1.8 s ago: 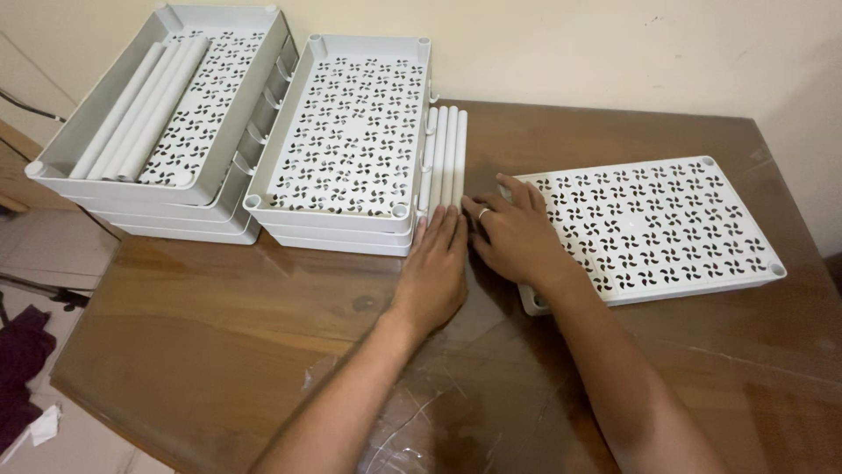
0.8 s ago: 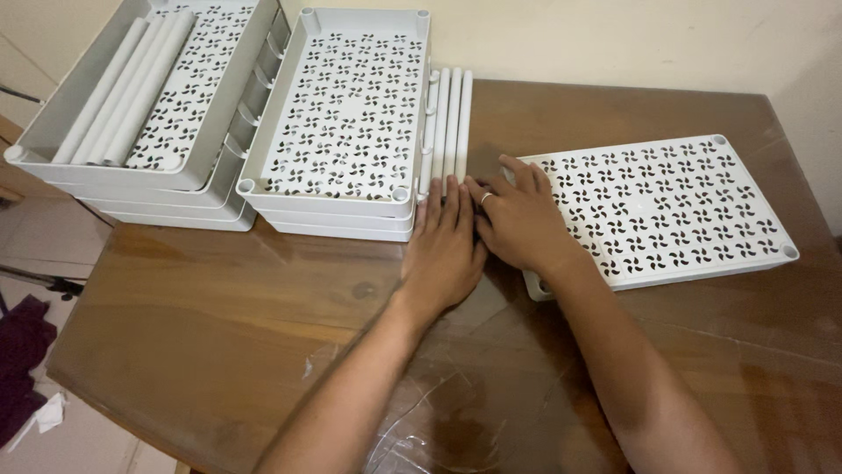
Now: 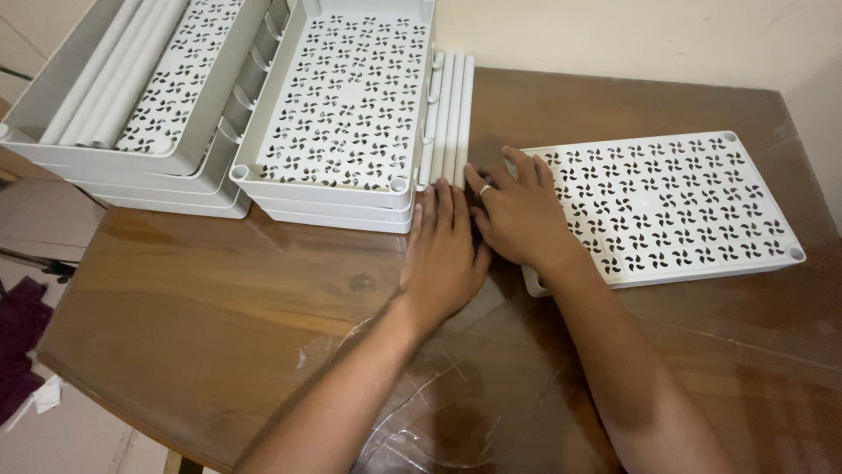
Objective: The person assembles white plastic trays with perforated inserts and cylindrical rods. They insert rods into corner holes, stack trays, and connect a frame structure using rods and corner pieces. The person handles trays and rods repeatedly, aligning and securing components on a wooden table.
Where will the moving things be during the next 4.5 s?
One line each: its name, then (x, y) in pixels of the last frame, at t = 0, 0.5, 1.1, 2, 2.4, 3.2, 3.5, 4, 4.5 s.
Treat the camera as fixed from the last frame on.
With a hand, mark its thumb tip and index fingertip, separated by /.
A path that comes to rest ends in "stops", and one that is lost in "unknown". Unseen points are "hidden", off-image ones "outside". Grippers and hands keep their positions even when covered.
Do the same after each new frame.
white perforated plastic tray: (654, 208) (654, 208) (628, 203) (710, 103) (651, 142) (585, 151) (569, 153) stops
white plastic rod: (464, 120) (464, 120) (464, 120) (464, 120) (464, 120) (464, 120) (464, 120) (464, 120) (481, 133)
left hand: (485, 245)/(455, 189) (486, 243)/(459, 187) (531, 219)/(491, 175) (553, 156)/(543, 111) (585, 245)/(580, 209) (546, 227)/(503, 212) (505, 201)/(489, 195) (465, 202)/(469, 167) (473, 203)/(472, 186)
right hand: (475, 211)/(470, 167) (475, 208)/(471, 167) (646, 139)/(669, 110) outside (775, 110)/(749, 109) (639, 147)/(663, 111) (589, 155)/(615, 115) (534, 164)/(552, 124) (499, 183)/(503, 147)

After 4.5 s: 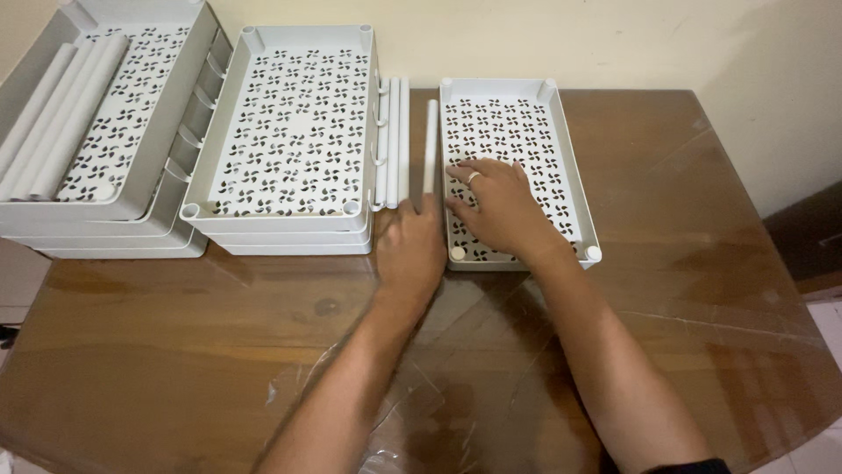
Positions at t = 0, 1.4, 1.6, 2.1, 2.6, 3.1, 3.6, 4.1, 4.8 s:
white plastic rod: (430, 158) (457, 164) stops
white plastic rod: (404, 141) (404, 141) (416, 144) (430, 149) (453, 123) (460, 116) (477, 126) (466, 160) (466, 162)
white plastic rod: (393, 141) (393, 141) (393, 141) (393, 141) (393, 141) (393, 141) (393, 141) (406, 143) (416, 147)
left hand: (429, 223)/(426, 207) (434, 227)/(419, 190) (432, 226)/(426, 198) (446, 207)/(439, 193) (455, 203)/(444, 186) (463, 205)/(456, 180) (434, 209)/(420, 180) (428, 225)/(418, 191) (433, 204)/(429, 187)
right hand: (450, 203)/(452, 170) (459, 197)/(466, 168) (458, 201)/(461, 174) (460, 196)/(461, 174) (453, 180)/(456, 157) (468, 169)/(466, 138) (475, 184)/(485, 150) (469, 206)/(475, 175) (469, 203)/(473, 175)

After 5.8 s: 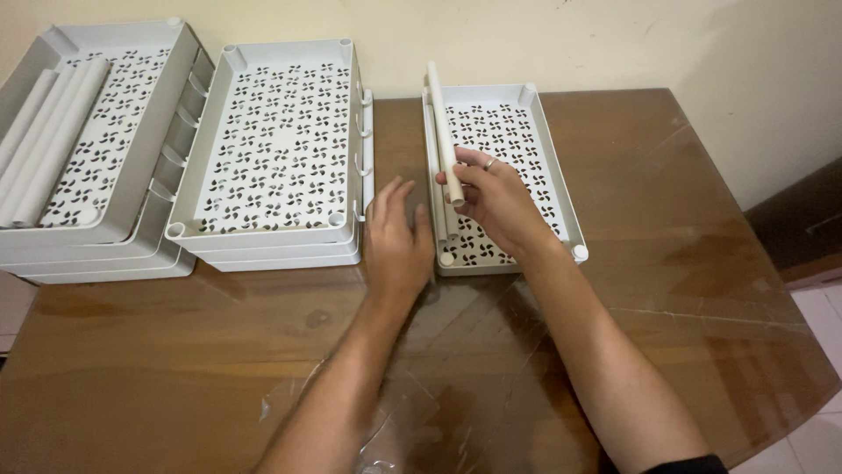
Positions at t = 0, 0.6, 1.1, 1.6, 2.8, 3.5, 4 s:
white plastic rod: (443, 133) (471, 155) (454, 165) stops
white plastic rod: (368, 153) (368, 153) (372, 157) (394, 159) (460, 119) (469, 164) (465, 160)
left hand: (421, 210)/(411, 184) (415, 229)/(391, 197) (414, 235)/(398, 203) (412, 233)/(412, 218) (457, 216)/(448, 193) (444, 222)/(441, 195) (444, 223)/(441, 194)
right hand: (457, 165)/(444, 154) (474, 191)/(480, 158) (457, 204)/(464, 178) (455, 204)/(464, 176) (457, 176)/(456, 157) (473, 203)/(480, 175) (456, 215)/(477, 168)

